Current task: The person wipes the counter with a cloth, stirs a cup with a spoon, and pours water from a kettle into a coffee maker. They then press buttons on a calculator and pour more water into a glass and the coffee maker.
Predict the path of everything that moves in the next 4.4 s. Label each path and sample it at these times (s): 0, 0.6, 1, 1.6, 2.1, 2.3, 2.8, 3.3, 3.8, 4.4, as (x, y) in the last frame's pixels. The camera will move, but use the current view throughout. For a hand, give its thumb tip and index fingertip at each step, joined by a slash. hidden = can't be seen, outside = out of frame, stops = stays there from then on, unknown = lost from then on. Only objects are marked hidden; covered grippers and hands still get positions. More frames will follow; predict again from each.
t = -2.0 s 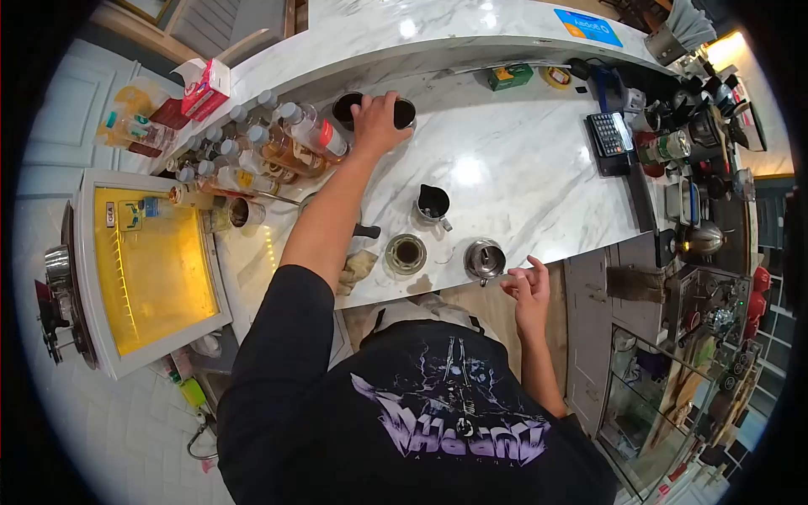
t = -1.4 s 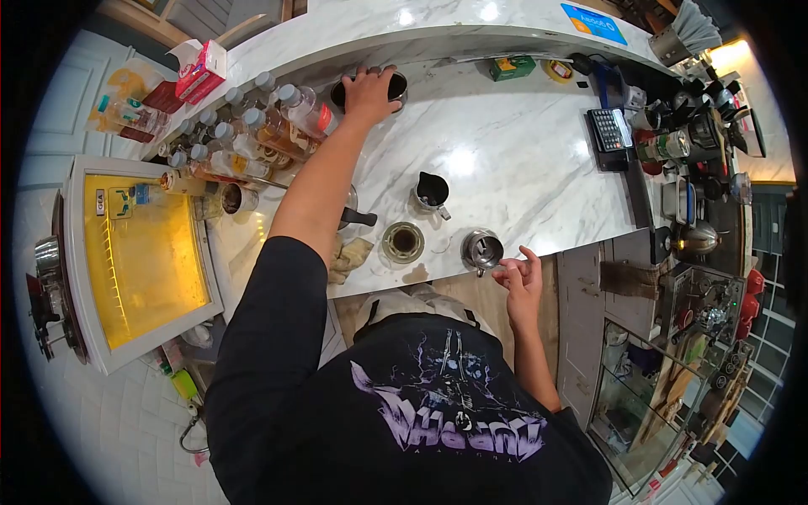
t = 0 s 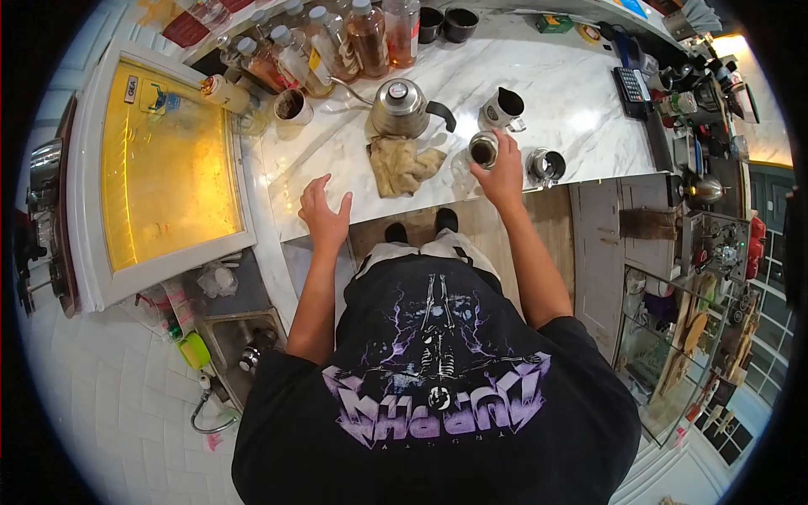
clear glass of coffee: (482, 150) (367, 166) (327, 163) stops
stained beige cloth: (404, 165) (404, 165) (404, 165) (404, 165) (423, 166) (446, 175) (506, 184) (466, 214) (477, 207) (472, 211)
left hand: (349, 197)/(328, 176) (309, 230)/(290, 214) (311, 236)/(292, 220) (313, 236)/(292, 219) (321, 234)/(304, 216) (342, 236)/(329, 216) (362, 225)/(354, 204) (375, 234)/(370, 213) stops
right hand: (473, 165)/(494, 130) (361, 186)/(364, 141) (324, 185)/(317, 141) (328, 190)/(326, 144) (417, 192)/(410, 172) (442, 200)/(434, 181) (489, 197)/(504, 184) (473, 214)/(479, 201) (488, 203)/(489, 193) (481, 208)/(484, 198)

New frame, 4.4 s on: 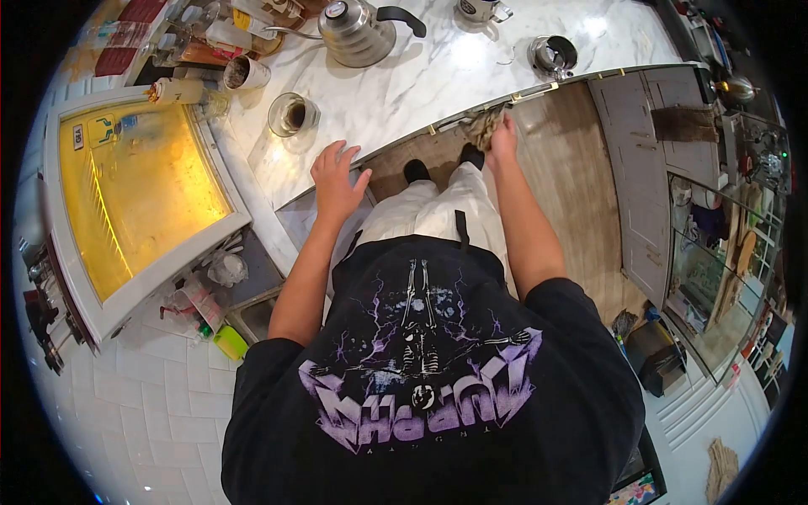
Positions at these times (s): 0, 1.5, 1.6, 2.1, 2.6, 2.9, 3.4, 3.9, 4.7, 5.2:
stained beige cloth: (482, 126) (504, 110) (475, 119) (459, 83) (485, 52) (436, 66) (475, 60) (455, 87) (481, 62) (445, 51)
right hand: (490, 120)/(492, 109) (509, 104)/(519, 94) (491, 121)/(500, 107) (462, 105)/(462, 86) (486, 59)/(487, 50) (446, 80)/(438, 67) (476, 74)/(474, 61) (473, 96)/(466, 77) (481, 73)/(487, 58) (445, 88)/(432, 70)

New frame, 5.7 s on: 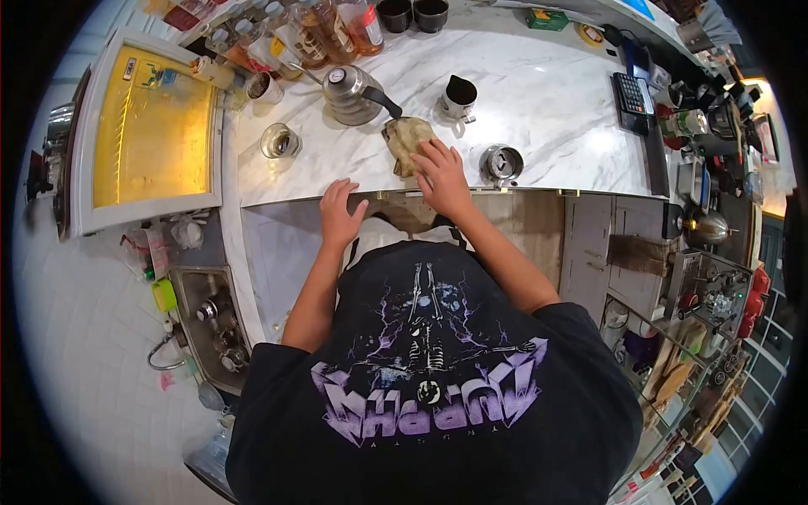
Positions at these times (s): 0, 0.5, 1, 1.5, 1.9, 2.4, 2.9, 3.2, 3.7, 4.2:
stained beige cloth: (409, 143) (413, 147) (416, 144) (361, 146) (349, 143) (344, 147) stops
small steel pitcher: (458, 98) (456, 99) (461, 107) (441, 123) (434, 138) stops
metal phin coffee filter: (502, 163) (502, 163) (502, 163) (502, 163) (502, 163) (502, 168) (506, 160) (515, 127) (441, 116) (435, 126)
left hand: (364, 204)/(356, 186) (369, 187)/(364, 168) (415, 165)/(429, 142) (340, 165)/(344, 151) (343, 168)/(339, 146) (432, 196)/(433, 182) (437, 197)/(436, 183) (428, 189)/(425, 175) (422, 174)/(415, 159) (422, 176)/(414, 160)
right hand: (417, 177)/(413, 160) (462, 129)/(474, 122) (465, 126)/(473, 133) (446, 148)/(452, 153) (455, 171)/(463, 164) (505, 191)/(506, 191) (512, 182)/(505, 186) (527, 153)/(520, 159) (460, 136)/(460, 143) (455, 142)/(455, 146)

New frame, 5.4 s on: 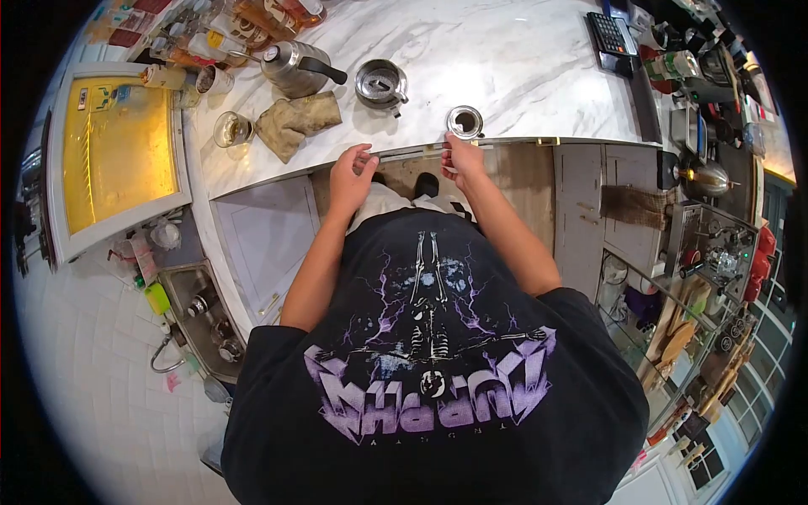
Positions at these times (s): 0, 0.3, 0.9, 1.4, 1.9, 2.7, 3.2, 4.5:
stained beige cloth: (297, 122) (297, 122) (297, 122) (297, 122) (297, 122) (297, 122) (297, 122) (285, 135)
round metal filter lid: (463, 122) (458, 123) (429, 82) (381, 69) (377, 70) (437, 110) (439, 126) (404, 125)
left hand: (375, 161)/(369, 148) (365, 161)/(360, 146) (336, 152)/(332, 138) (337, 144)/(332, 130) (345, 138)/(340, 124) (361, 147)/(355, 133) (370, 172)/(363, 159) (263, 199)/(262, 190)
right hand: (447, 134)/(442, 147) (449, 143)/(446, 150) (436, 110)/(432, 116) (405, 98)/(411, 98) (407, 98)/(413, 99) (440, 129)/(437, 136) (436, 148)/(434, 155) (290, 157)/(288, 137)

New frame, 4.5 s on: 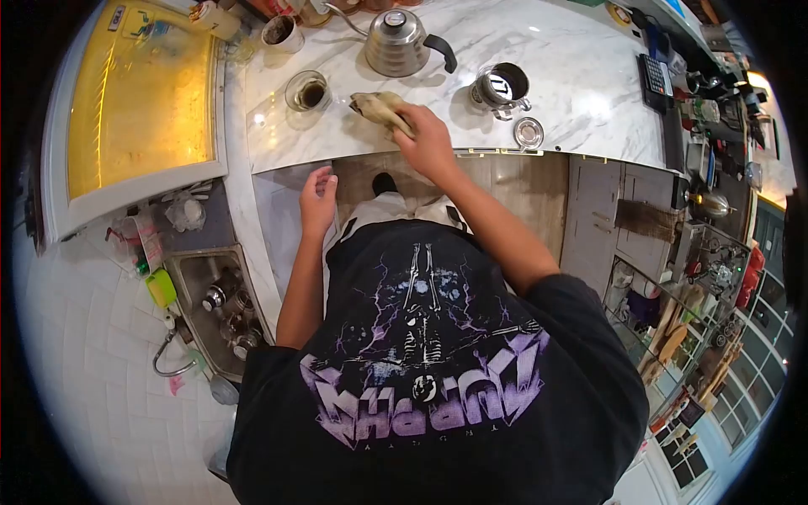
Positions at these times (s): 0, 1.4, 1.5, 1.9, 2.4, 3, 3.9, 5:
stained beige cloth: (383, 111) (531, 122) (536, 123) (535, 108) (536, 104) (545, 84) (530, 127) (494, 161)
round metal filter lid: (529, 131) (527, 135) (530, 135) (514, 132) (499, 129) (470, 130) (440, 119) (438, 120)
left hand: (332, 178)/(329, 169) (515, 148)/(507, 152) (514, 148)/(506, 153) (498, 148)/(492, 155) (481, 146)/(477, 154) (454, 149)/(452, 154) (432, 141)/(429, 146) (374, 151)/(380, 154)
right hand: (393, 136)/(396, 114) (543, 146)/(534, 129) (547, 137)/(541, 120) (539, 132)/(526, 116) (541, 116)/(535, 95) (559, 90)/(559, 71) (522, 147)/(522, 129) (501, 166)/(494, 150)

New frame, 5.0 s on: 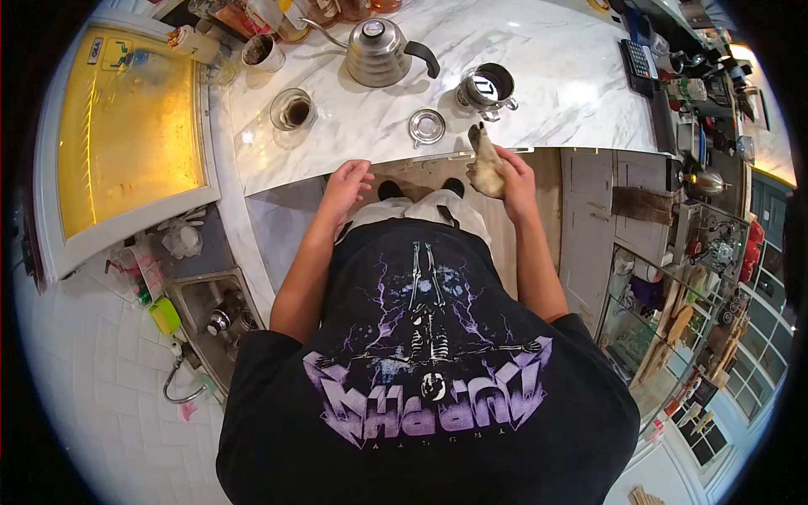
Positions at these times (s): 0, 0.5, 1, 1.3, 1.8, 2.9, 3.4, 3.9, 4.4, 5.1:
stained beige cloth: (485, 163) (549, 119) (499, 44) (495, 55) stops
white paper cup of coffee grounds: (263, 53) (263, 53) (263, 53) (263, 53) (263, 53) (263, 58) (232, 80) (246, 112) (367, 106) (573, 118)
long twisted bar spoon: hidden hidden hidden hidden hidden (296, 21) (257, 35) (315, 102) (559, 157) (670, 154)
left hand: (364, 164)/(370, 166) (364, 155)/(367, 157) (387, 143)/(384, 143) (373, 154)/(371, 152) (300, 153)/(301, 151) (281, 69)/(257, 50) (251, 89)/(213, 78) (274, 126)/(222, 95) (408, 127)/(325, 70) (576, 143)/(558, 78)
right hand: (493, 168)/(484, 152) (564, 124)/(563, 106) (509, 56)/(519, 26) (521, 40)/(526, 27) (379, 58)/(377, 46) (246, 36)/(257, 37) (226, 57)/(232, 50) (264, 111)/(272, 102) (480, 126)/(491, 127) (655, 141)/(648, 139)

